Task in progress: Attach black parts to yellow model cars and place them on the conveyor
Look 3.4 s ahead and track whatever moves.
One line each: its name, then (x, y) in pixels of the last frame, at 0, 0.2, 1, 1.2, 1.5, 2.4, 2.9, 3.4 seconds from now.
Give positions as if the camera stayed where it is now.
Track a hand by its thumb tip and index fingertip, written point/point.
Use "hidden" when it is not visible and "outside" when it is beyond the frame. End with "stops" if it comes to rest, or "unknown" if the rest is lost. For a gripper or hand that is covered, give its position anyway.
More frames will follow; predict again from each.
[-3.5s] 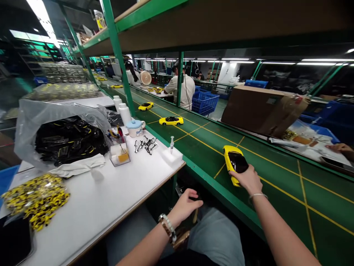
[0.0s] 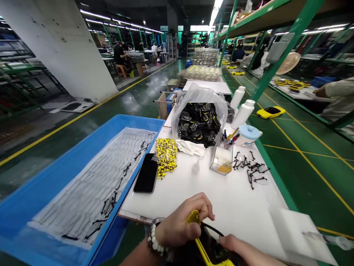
yellow model car: (211, 244) (193, 226) (189, 232) (189, 237) (195, 240) (205, 257) outside outside
small yellow and black part: hidden hidden hidden hidden hidden (263, 248) outside hidden
left hand: (208, 239)/(203, 227) (168, 194)/(190, 209) (163, 199)/(195, 217) (161, 205)/(193, 221) (169, 208)/(199, 226) (198, 241)/(200, 242) outside outside

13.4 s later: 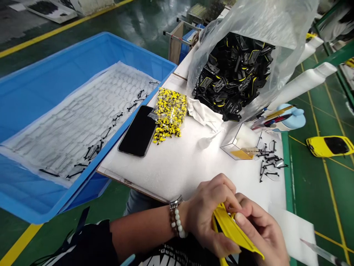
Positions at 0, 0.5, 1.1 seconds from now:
left hand: outside/(239, 214) outside/(235, 217) outside/(234, 225)
right hand: (237, 213)/(242, 227) (236, 219)/(237, 225) (203, 155)/(215, 143)

